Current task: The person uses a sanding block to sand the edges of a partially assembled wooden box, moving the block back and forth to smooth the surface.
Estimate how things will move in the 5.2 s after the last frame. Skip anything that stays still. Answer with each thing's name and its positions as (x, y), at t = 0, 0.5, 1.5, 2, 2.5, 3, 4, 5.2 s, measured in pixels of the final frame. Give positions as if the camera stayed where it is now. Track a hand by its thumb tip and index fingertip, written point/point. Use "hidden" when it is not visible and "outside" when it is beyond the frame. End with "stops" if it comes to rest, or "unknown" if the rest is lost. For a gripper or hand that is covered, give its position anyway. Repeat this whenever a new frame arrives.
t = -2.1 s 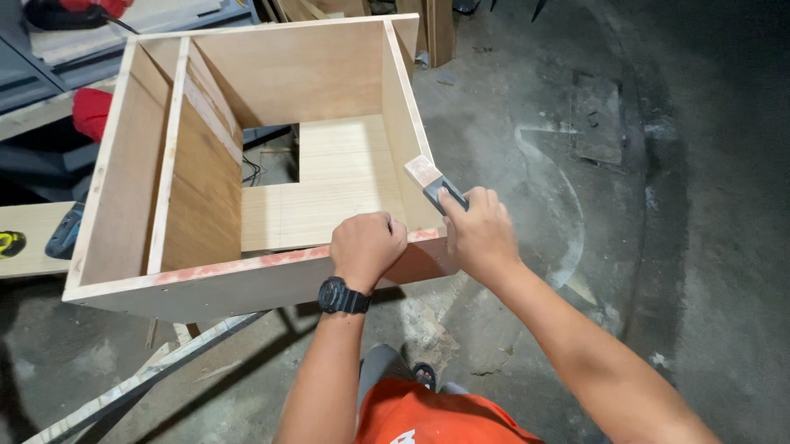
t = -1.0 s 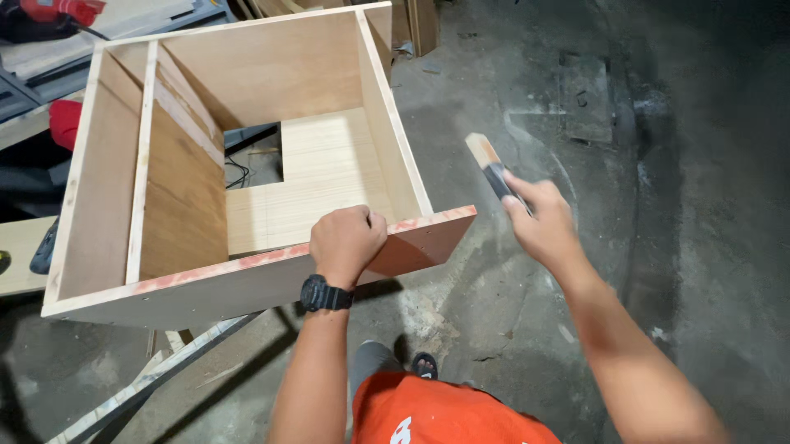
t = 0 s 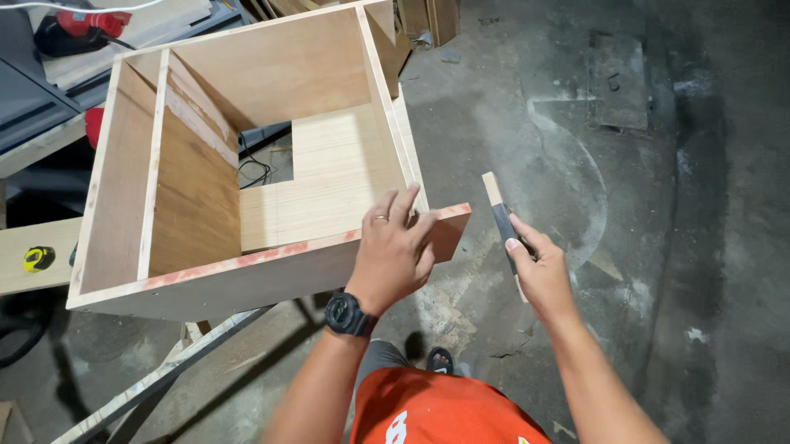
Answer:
wooden sanding block wrapped in dark sandpaper: (507, 232) (507, 227) (488, 224) (478, 221) (427, 203) (435, 213) (422, 199) (433, 221)
left hand: (423, 247)/(429, 207) (410, 241)/(405, 205) (410, 252)/(416, 218) (409, 252)/(415, 221) (381, 191)/(376, 161) (421, 216)/(426, 201) (417, 153)/(409, 160) (429, 172)/(421, 176)
right hand: (512, 243)/(513, 217) (525, 229)/(516, 215) (507, 220)/(481, 216) (503, 211)/(477, 201) (444, 227)/(434, 196) (444, 235)/(429, 203) (435, 225)/(423, 191) (444, 240)/(430, 209)

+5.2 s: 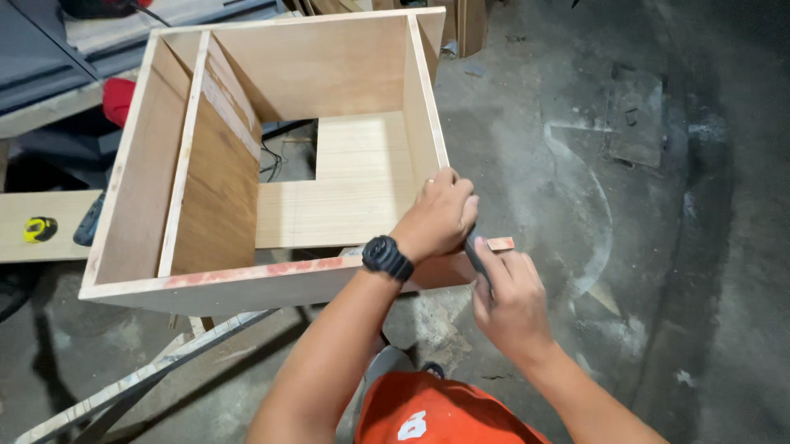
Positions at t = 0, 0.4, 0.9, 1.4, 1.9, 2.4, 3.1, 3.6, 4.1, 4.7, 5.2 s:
wooden sanding block wrapped in dark sandpaper: (474, 250) (476, 257) (476, 253) (471, 249) (468, 238) (463, 226) (467, 236) (476, 251) (477, 254) (461, 218) (459, 210)
left hand: (474, 198)/(462, 200) (477, 206)/(461, 207) (474, 203)/(460, 206) (471, 197)/(457, 203) (469, 190)/(453, 191) (463, 183)/(448, 185) (467, 193)/(449, 193) (474, 204)/(455, 206) (476, 206)/(457, 208) (466, 181)/(449, 182) (463, 174)/(449, 173)
right hand: (484, 272)/(476, 239) (487, 281)/(479, 249) (485, 279)/(476, 248) (482, 271)/(475, 239) (480, 260)/(472, 234) (475, 252)/(467, 224) (482, 263)/(471, 235) (489, 277)/(478, 253) (491, 279)/(480, 250) (478, 252)/(470, 227) (475, 243)/(468, 220)

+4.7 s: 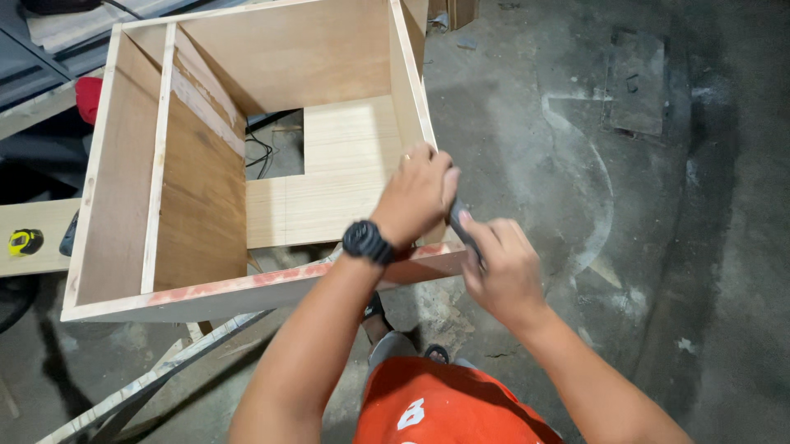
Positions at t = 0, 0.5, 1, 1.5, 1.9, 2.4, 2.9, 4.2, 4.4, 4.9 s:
wooden sanding block wrapped in dark sandpaper: (456, 216) (452, 208) (454, 207) (452, 212) (453, 206) (453, 208) (458, 222) (454, 214) (467, 247) (461, 238)
left hand: (458, 177)/(442, 178) (456, 169)/(441, 168) (453, 166)/(439, 166) (455, 170)/(440, 168) (454, 166)/(438, 164) (457, 167)/(442, 162) (461, 180)/(444, 176) (455, 168)/(439, 164) (466, 200)/(449, 193) (457, 188)/(445, 180)
right hand: (475, 251)/(465, 227) (471, 242)/(463, 219) (470, 242)/(461, 218) (469, 247)/(462, 225) (469, 242)/(461, 218) (471, 246)/(462, 222) (473, 256)/(462, 229) (469, 245)/(462, 223) (481, 272)/(468, 246) (475, 261)/(463, 237)

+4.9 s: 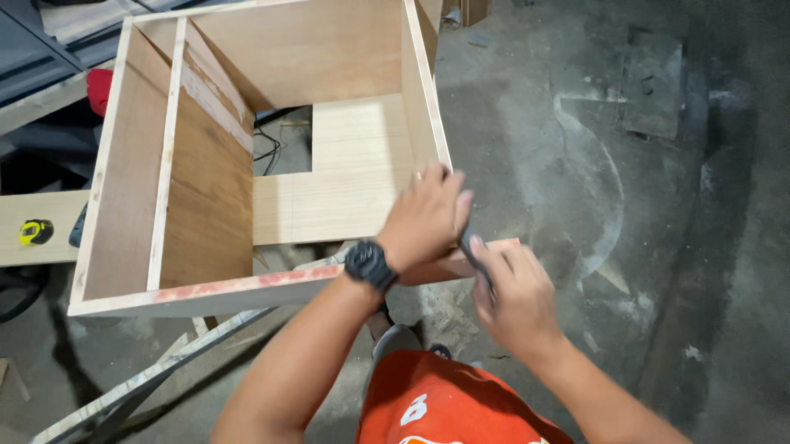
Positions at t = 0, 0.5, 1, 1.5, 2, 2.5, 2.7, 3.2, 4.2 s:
wooden sanding block wrapped in dark sandpaper: (469, 245) (459, 226) (453, 206) (455, 201) (455, 207) (461, 219) (467, 242) (465, 229) (455, 197)
left hand: (467, 195)/(454, 185) (461, 183)/(452, 167) (457, 167)/(447, 152) (457, 158)/(445, 146) (459, 166)/(446, 153) (466, 177)/(452, 165) (471, 192)/(456, 180) (467, 179)/(455, 164) (461, 158)/(449, 142)
right hand: (483, 270)/(472, 246) (477, 257)/(465, 232) (471, 244)/(463, 221) (471, 239)/(462, 212) (471, 246)/(465, 222) (478, 256)/(470, 233) (482, 268)/(474, 243) (476, 255)/(469, 230) (471, 238)/(465, 212)

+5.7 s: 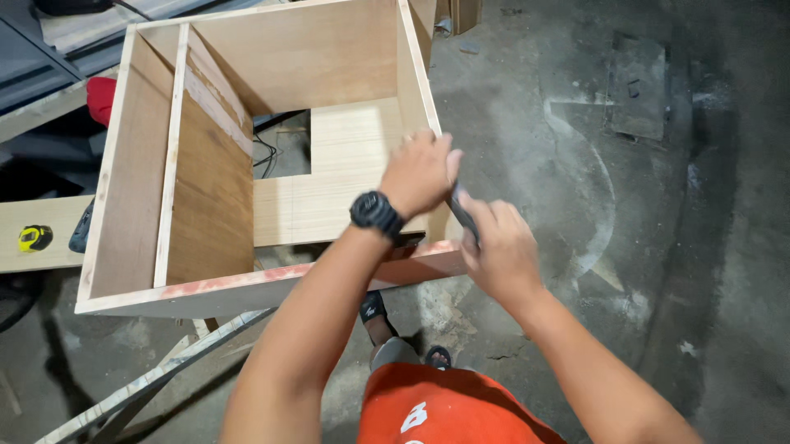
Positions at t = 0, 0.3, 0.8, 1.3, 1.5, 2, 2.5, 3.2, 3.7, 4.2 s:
wooden sanding block wrapped in dark sandpaper: (457, 202) (465, 215) (454, 209) (457, 199) (471, 239) (470, 243) (473, 240) (457, 190) (456, 204) (465, 225)
left hand: (461, 161)/(448, 151) (469, 168)/(456, 159) (459, 164)/(450, 156) (458, 155)/(450, 148) (471, 190)/(456, 184) (465, 192)/(450, 170) (468, 188)/(452, 172) (459, 148)/(442, 136) (461, 165)/(441, 157) (464, 178)/(442, 170)
right hand: (472, 238)/(467, 211) (475, 245)/(472, 216) (470, 239)/(464, 213) (471, 233)/(466, 204) (482, 267)/(476, 239) (482, 270)/(471, 241) (477, 265)/(471, 239) (471, 225)/(467, 200) (475, 240)/(467, 215) (480, 250)/(468, 224)

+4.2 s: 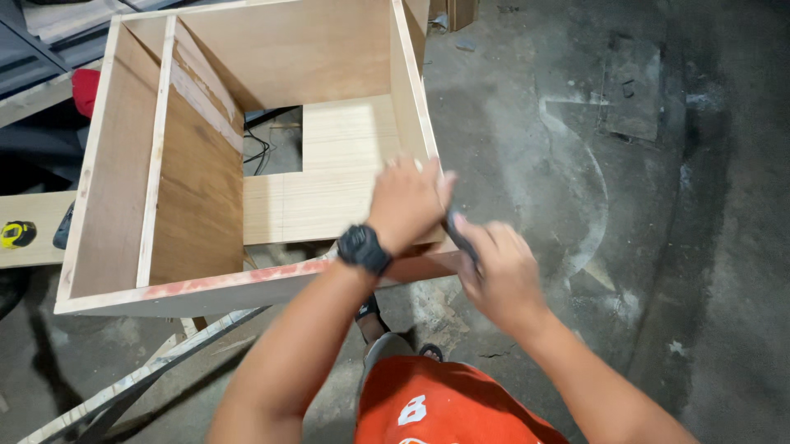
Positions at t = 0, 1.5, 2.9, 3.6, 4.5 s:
wooden sanding block wrapped in dark sandpaper: (453, 226) (462, 252) (459, 238) (449, 224) (457, 224)
left hand: (453, 178)/(432, 169) (458, 202)/(436, 194) (456, 190)/(431, 184) (449, 181)/(425, 178) (455, 180)/(430, 174)
right hand: (467, 251)/(455, 225) (470, 275)/(461, 249) (470, 257)/(463, 239) (468, 254)/(456, 229) (471, 252)/(461, 229)

